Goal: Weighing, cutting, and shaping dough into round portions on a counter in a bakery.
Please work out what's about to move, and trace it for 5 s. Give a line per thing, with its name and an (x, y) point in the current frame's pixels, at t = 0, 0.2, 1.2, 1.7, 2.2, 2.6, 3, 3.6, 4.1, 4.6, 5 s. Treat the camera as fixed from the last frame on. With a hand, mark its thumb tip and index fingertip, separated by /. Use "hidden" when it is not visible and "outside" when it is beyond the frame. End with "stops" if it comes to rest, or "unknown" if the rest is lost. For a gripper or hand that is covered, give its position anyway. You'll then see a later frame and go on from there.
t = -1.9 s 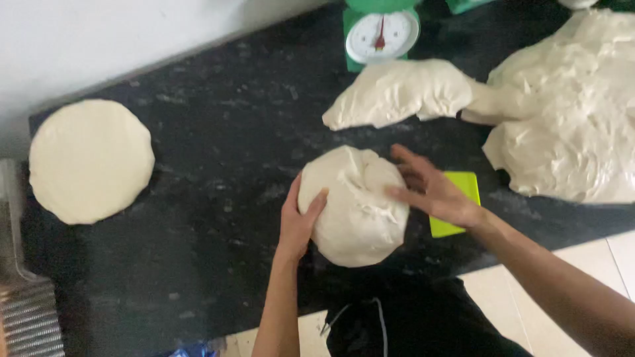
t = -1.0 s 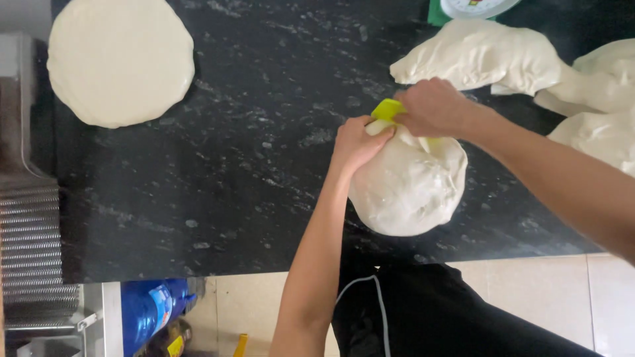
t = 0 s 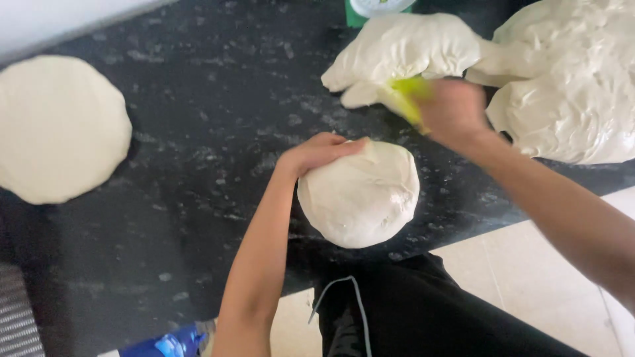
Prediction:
round dough portion: (358, 193) (357, 193) (349, 196) outside outside outside outside outside (349, 47) (310, 177) (316, 178)
lime green dough scraper: (413, 101) (488, 140) (505, 127) (505, 127) (505, 127) (505, 127) (505, 127) (505, 127) (505, 127) (479, 121) (456, 131)
long dough scrap: (377, 97) (384, 83) stops
left hand: (370, 148)/(362, 160) (316, 121)/(307, 109) (317, 196)/(288, 169) outside outside outside outside outside (308, 43)/(257, 12) (270, 145)/(249, 129) (287, 139)/(278, 128)
right hand: (416, 95)/(431, 96) (480, 131)/(507, 119) (379, 195)/(395, 143) outside outside outside outside outside (411, 1)/outside (469, 132)/(496, 115) (442, 138)/(494, 103)

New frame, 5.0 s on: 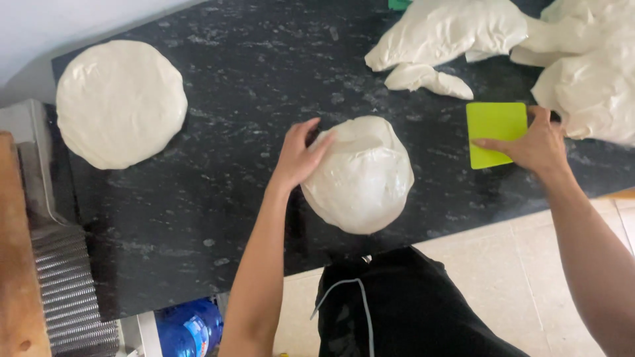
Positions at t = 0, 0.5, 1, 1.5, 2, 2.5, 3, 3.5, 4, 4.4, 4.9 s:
round dough portion: (358, 175) (345, 181) (348, 186) (341, 191) (345, 194) (362, 178) (357, 169) (360, 165) (332, 212) (288, 243) (75, 285)
lime green dough scraper: (497, 134) (388, 122) (371, 120) (419, 191) (443, 136) (422, 225) (526, 125) (542, 168) (542, 168) (542, 168) hidden
tiny dough scrap: hidden hidden hidden hidden hidden hidden (479, 139) (498, 154) (498, 154) (498, 154) hidden
left hand: (336, 135)/(324, 127) (345, 133)/(345, 122) (345, 135)/(341, 129) (379, 180)/(387, 158) (386, 181)/(395, 155) (403, 206)/(415, 185) (360, 111)/(355, 88) (347, 147)/(337, 118) (306, 217)/(296, 180) (260, 244)/(264, 212) (32, 294)/(37, 282)
right hand: (481, 142)/(536, 108) (385, 120)/(403, 111) (368, 124)/(380, 124) (415, 182)/(430, 186) (441, 135)/(455, 135) (431, 214)/(435, 223) (534, 115)/(546, 121) (390, 156)/(423, 129) (373, 231)/(410, 187) (321, 222)/(329, 197) (70, 261)/(85, 234)

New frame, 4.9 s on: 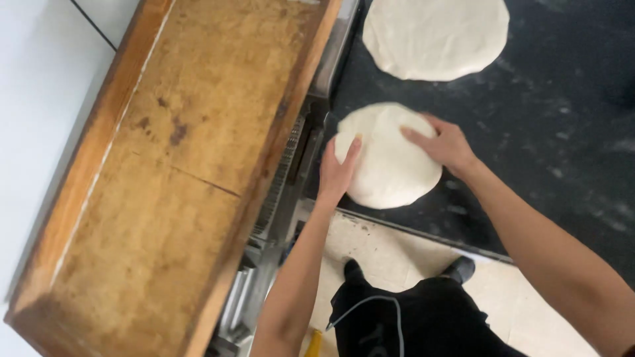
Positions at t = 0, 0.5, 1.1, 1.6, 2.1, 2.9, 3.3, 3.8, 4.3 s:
round dough portion: (388, 156) (382, 138) (381, 136) (387, 129) (391, 137) (398, 123) (382, 132) (393, 134) (391, 136)
left hand: (358, 142)/(340, 134) (381, 117)/(373, 92) (406, 103)/(402, 75) (427, 119)/(427, 89) (411, 148)/(395, 116) (361, 147)/(337, 130) (348, 129)/(328, 114) (383, 92)/(362, 75) (395, 88)/(373, 74)
right hand: (406, 133)/(412, 119) (359, 147)/(357, 96) (374, 144)/(371, 87) (394, 151)/(398, 104) (397, 160)/(394, 119) (345, 123)/(343, 98) (335, 123)/(325, 95) (369, 114)/(363, 84) (388, 106)/(385, 73)

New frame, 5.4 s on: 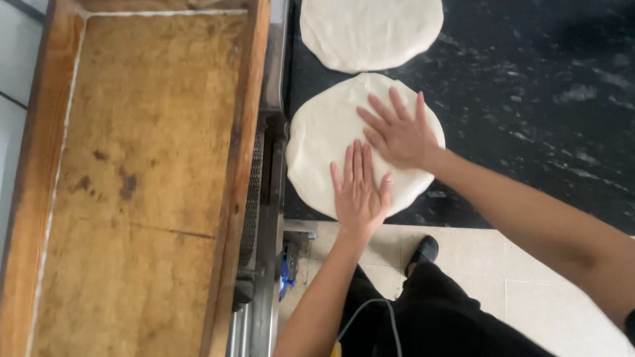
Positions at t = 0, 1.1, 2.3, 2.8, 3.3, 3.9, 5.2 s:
round dough portion: (364, 148) (354, 146) (349, 150) (344, 165) (461, 176) (531, 95) (531, 95)
left hand: (389, 176)/(363, 148) (332, 158)/(311, 130) (323, 115)/(317, 86) (325, 151)/(310, 119) (583, 190)/(545, 139) outside outside
right hand: (368, 140)/(361, 112) (333, 157)/(331, 122) (330, 112)/(338, 84) (320, 146)/(321, 113) outside outside outside

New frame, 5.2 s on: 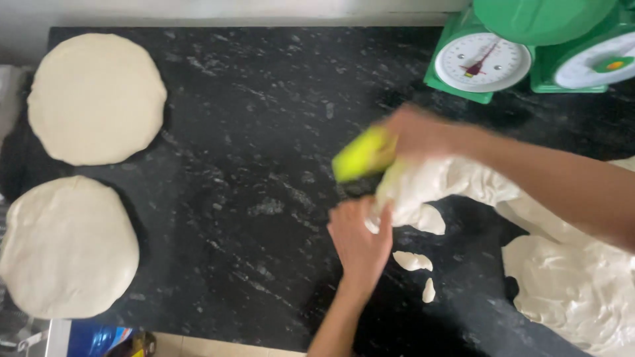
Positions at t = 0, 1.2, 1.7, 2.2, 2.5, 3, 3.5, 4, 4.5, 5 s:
lime green dough scraper: (364, 154) (564, 199) (404, 180) (418, 281) (342, 203) (361, 200) (558, 239) outside outside (602, 220)
irregular dough chunk: (437, 181) (440, 203) (343, 202) (334, 204) (301, 196) (324, 175) (381, 145) stops
small dough scrap: (413, 261) (413, 261) (413, 261) (399, 257) hidden hidden hidden hidden hidden hidden
left hand: (389, 204)/(371, 197) (509, 190)/(509, 170) (380, 166)/(361, 160) (358, 182)/(349, 176) (303, 157)/(287, 144) (322, 137)/(337, 141) (367, 105)/(343, 69) (564, 243)/(542, 224) (632, 272)/(581, 248) outside/(595, 236)
right hand: (384, 156)/(383, 146) (560, 181)/(575, 191) (413, 188)/(419, 199) (424, 273)/(428, 280) (345, 196)/(348, 199) (360, 199)/(365, 190) (564, 229)/(570, 225) outside outside (609, 230)/(591, 215)

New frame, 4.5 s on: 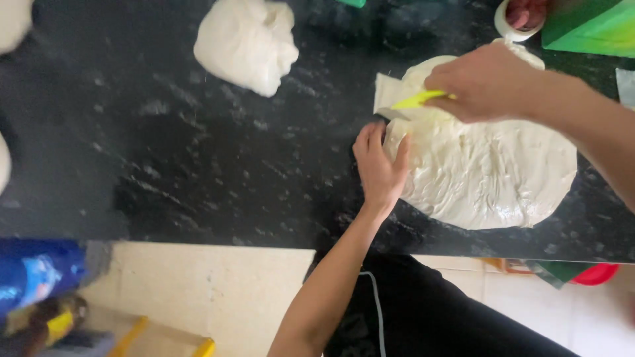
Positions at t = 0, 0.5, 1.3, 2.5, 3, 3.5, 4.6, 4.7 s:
lime green dough scraper: (420, 100) (407, 102) (451, 122) (418, 149) (475, 203) (407, 160) (389, 201) (375, 237)
thick oval dough portion: hidden hidden (443, 200) (412, 210) (396, 213) (364, 210) (299, 192) (298, 196)
left hand: (411, 140)/(386, 126) (421, 120)/(398, 115) (455, 166)/(426, 140) (430, 181)/(415, 167) (436, 188)/(439, 164) (396, 173)/(387, 166) (308, 141)/(316, 121) (333, 152)/(338, 141)
right hand: (428, 110)/(442, 97) (411, 111)/(405, 102) (462, 134)/(464, 126) (419, 161)/(416, 156) (478, 190)/(494, 208) (412, 168)/(420, 169) (391, 185)/(398, 201) (377, 220)/(387, 235)

